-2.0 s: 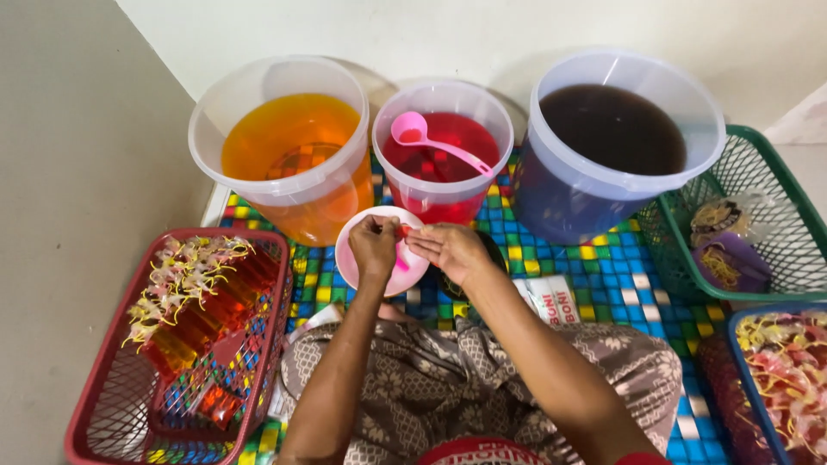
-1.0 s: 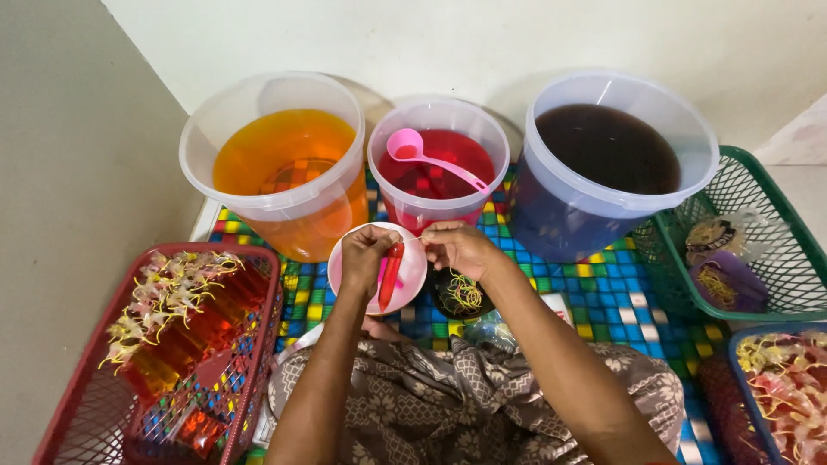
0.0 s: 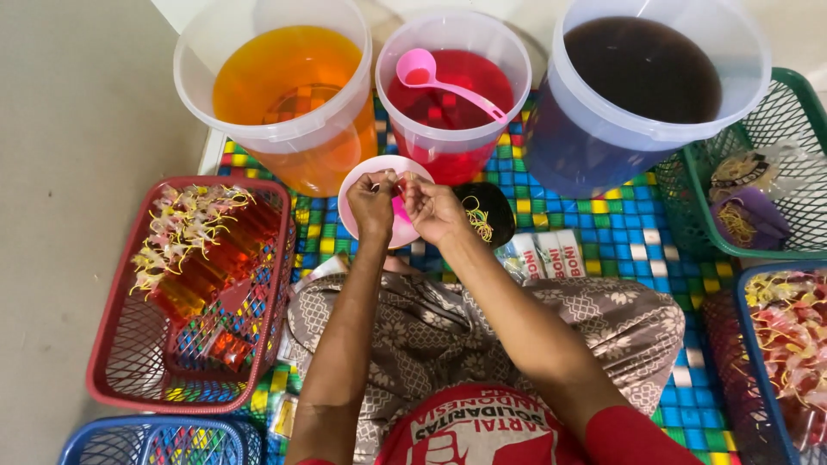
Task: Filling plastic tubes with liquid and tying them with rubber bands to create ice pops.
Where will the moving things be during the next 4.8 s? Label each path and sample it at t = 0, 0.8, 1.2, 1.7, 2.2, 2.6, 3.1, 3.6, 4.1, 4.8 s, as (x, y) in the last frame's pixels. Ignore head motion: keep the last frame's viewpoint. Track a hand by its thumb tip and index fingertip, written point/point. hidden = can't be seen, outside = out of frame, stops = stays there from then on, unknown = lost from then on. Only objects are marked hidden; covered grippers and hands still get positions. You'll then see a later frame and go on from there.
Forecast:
red liquid-filled plastic tube: (399, 191) (391, 198) (391, 216) (398, 216) (397, 205) (403, 206) (408, 203) (407, 209) stops
left hand: (390, 176)/(390, 178) (388, 175)/(388, 177) (392, 181)/(391, 183) (396, 184)/(392, 185) (396, 188)/(394, 189) (394, 207)/(397, 195) (402, 189)/(399, 195) (402, 194)/(403, 196) (405, 196)/(404, 194) (411, 197)/(407, 184)
right hand: (417, 180)/(411, 174) (406, 180)/(402, 173) (406, 190)/(404, 184) (401, 198)/(401, 188) (403, 191)/(396, 186) (403, 191)/(400, 190) (413, 192)/(409, 191) (416, 194)/(413, 191) (425, 193)/(421, 192) (420, 188)/(417, 189)

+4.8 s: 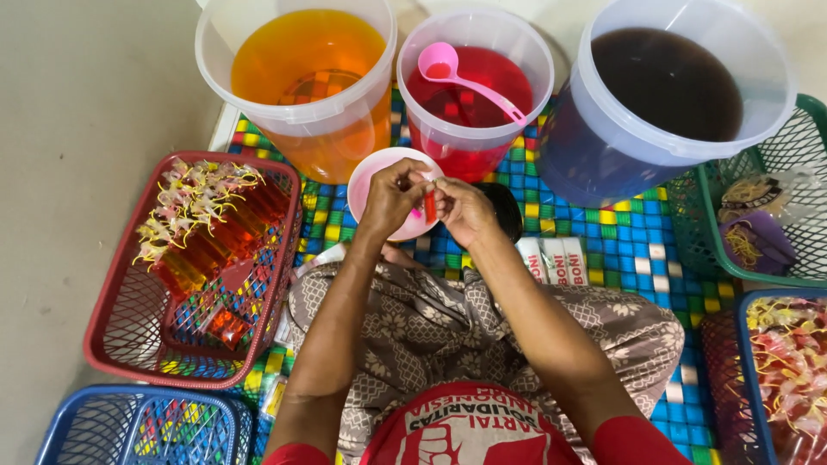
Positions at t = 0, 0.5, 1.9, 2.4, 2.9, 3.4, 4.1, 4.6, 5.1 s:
red liquid-filled plastic tube: (429, 204) (433, 189) (436, 191) (429, 187) (422, 173) (399, 200) (322, 180) (260, 185) (255, 179)
yellow rubber band: hidden hidden (417, 189) (421, 183) (431, 169) (408, 183) (318, 155) (249, 169) hidden
left hand: (432, 188)/(429, 174) (429, 173)/(430, 176) (399, 158)/(401, 157) (410, 157)/(413, 154) (426, 190)/(424, 159) (412, 201)/(407, 179) (325, 167)/(315, 154) (255, 177)/(248, 168) (266, 172)/(266, 166)
right hand: (440, 180)/(437, 180) (439, 179)/(438, 179) (428, 217)/(425, 219) (434, 205)/(433, 207) (441, 176)/(438, 175) (421, 180)/(420, 179) (331, 150)/(329, 148) (265, 162)/(258, 167) (266, 161)/(267, 167)

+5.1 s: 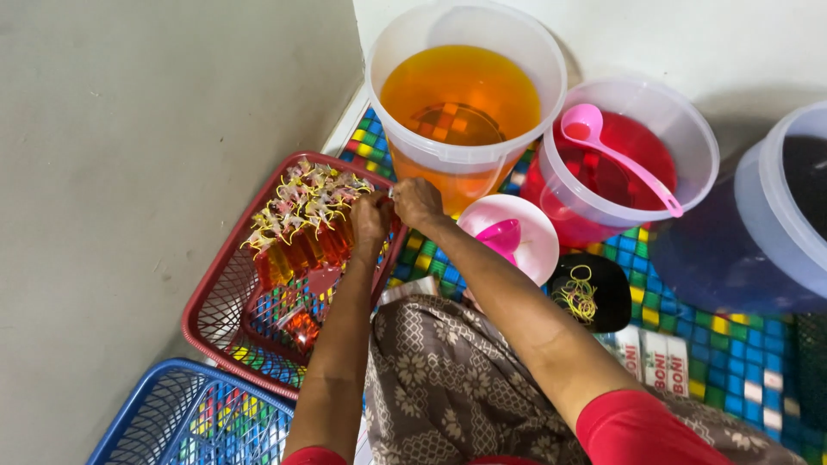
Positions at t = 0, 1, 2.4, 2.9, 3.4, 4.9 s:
red liquid-filled plastic tube: (385, 213) hidden (415, 243) stops
pink funnel: (500, 238) (489, 245) (512, 263) (527, 283) (592, 326) (592, 326)
empty clear plastic tube: hidden hidden hidden (502, 255) (524, 259) (529, 280)
left hand: (390, 204)/(391, 199) (386, 202)/(378, 190) (488, 278)/(485, 277) (503, 248)/(506, 244) (524, 257)/(518, 228) (526, 265)/(524, 259)
right hand: (399, 198)/(397, 204) (498, 224)/(493, 221) (520, 262)/(522, 259) (532, 271)/(529, 265) (527, 262)/(527, 252) (567, 262)/(570, 260)

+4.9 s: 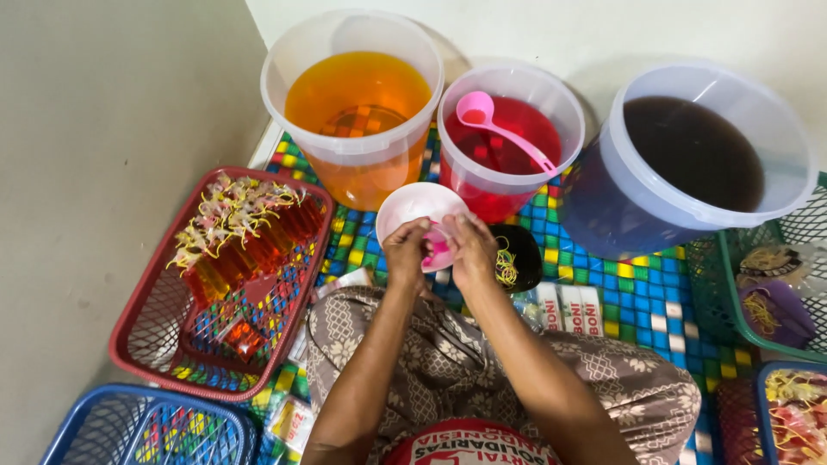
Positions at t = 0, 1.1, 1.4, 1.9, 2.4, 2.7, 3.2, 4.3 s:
pink funnel: (437, 243) (437, 243) (437, 243) (437, 243) (433, 241) (430, 239) (477, 175) (457, 167)
empty clear plastic tube: (432, 238) (453, 229) (449, 229) (438, 226) (422, 220) (423, 218) (423, 210) (409, 203)
left hand: (427, 225)/(425, 220) (445, 239)/(450, 234) (451, 240)/(463, 224) (438, 217)/(442, 213) (431, 215)/(429, 210) (433, 217)/(423, 216) (421, 221)/(413, 214) (413, 216)/(395, 175)
right hand: (458, 214)/(463, 213) (510, 235)/(519, 226) (458, 239)/(456, 226) (448, 223)/(447, 219) (435, 247)/(448, 227) (439, 246)/(444, 240) (490, 208)/(486, 201) (469, 199)/(470, 192)

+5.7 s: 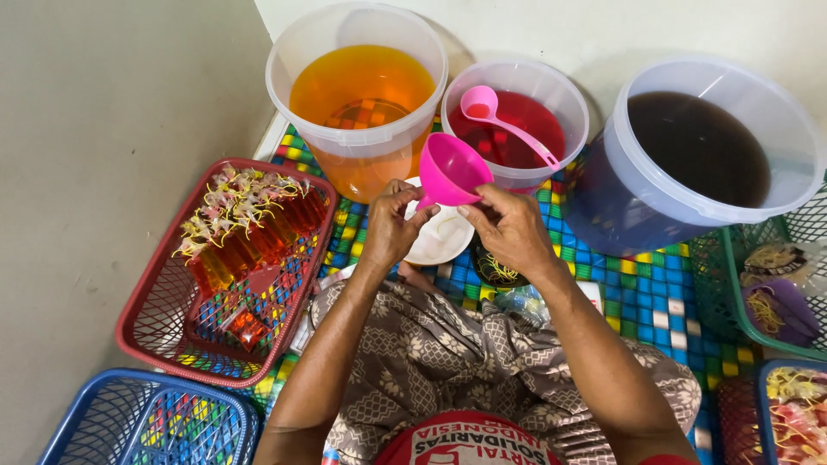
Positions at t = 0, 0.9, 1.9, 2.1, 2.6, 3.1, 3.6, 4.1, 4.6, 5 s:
pink funnel: (451, 172) (408, 177) (409, 176) (409, 178) (438, 169) (537, 161) (557, 165) (540, 166) (452, 166) (455, 172)
empty clear plastic tube: (421, 220) hidden hidden hidden hidden (537, 210) (552, 217) (537, 219) hidden hidden
pink ladle: (501, 123) (505, 123) (501, 106) (518, 105) (552, 115) (617, 115) (626, 113) (602, 114) (538, 111) (542, 124)
left hand: (439, 209)/(431, 198) (417, 209)/(406, 204) (423, 209)/(412, 202) (423, 210)/(411, 204) (452, 204)/(440, 197) (545, 200)/(537, 190) (565, 204)/(556, 191) (551, 206)/(542, 193) (463, 205)/(452, 191) (467, 208)/(455, 195)
right hand: (462, 205)/(466, 200) (535, 153)/(537, 150) (529, 154)/(536, 154) (559, 135)/(559, 133) (611, 138)/(612, 129) (669, 156)/(669, 145) (686, 159)/(683, 148) (653, 158)/(658, 148) (611, 148)/(614, 136) (612, 160)/(614, 149)

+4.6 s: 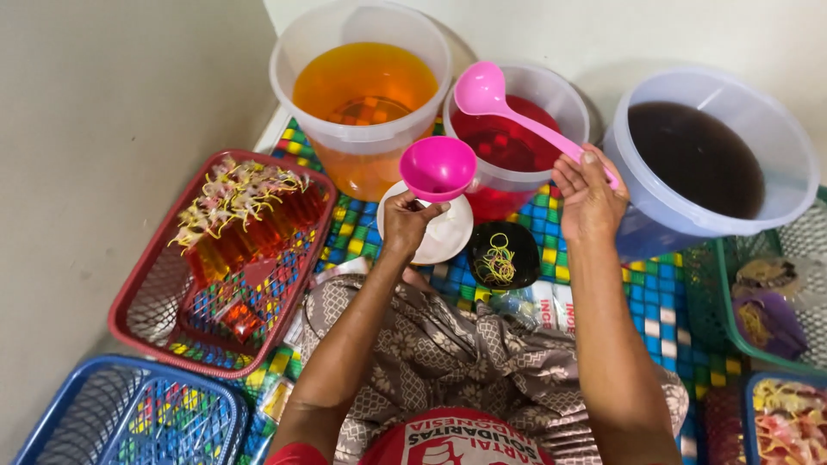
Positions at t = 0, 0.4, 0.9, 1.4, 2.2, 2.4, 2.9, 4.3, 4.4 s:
pink funnel: (437, 169) (439, 175) (469, 170) (542, 175) (566, 179) (561, 179) (484, 171) (388, 170) (390, 173)
empty clear plastic tube: hidden hidden hidden (532, 225) (553, 227) (547, 230) (481, 222) hidden hidden
pink ladle: (519, 118) (522, 130) (553, 128) (620, 139) (646, 150) (642, 145) (560, 123) (399, 90) (396, 96)
left hand: (447, 207)/(436, 194) (450, 210)/(439, 197) (479, 208)/(467, 192) (544, 218)/(538, 196) (568, 222)/(564, 204) (566, 224)/(560, 203) (488, 209)/(483, 192) (402, 201)/(391, 192) (404, 203)/(393, 193)
right hand: (588, 156)/(592, 145) (589, 167)/(591, 157) (620, 171)/(621, 162) (688, 197)/(692, 186) (710, 207)/(712, 197) (703, 203)/(706, 193) (624, 166)/(626, 156) (419, 103)/(415, 87) (416, 105)/(413, 89)

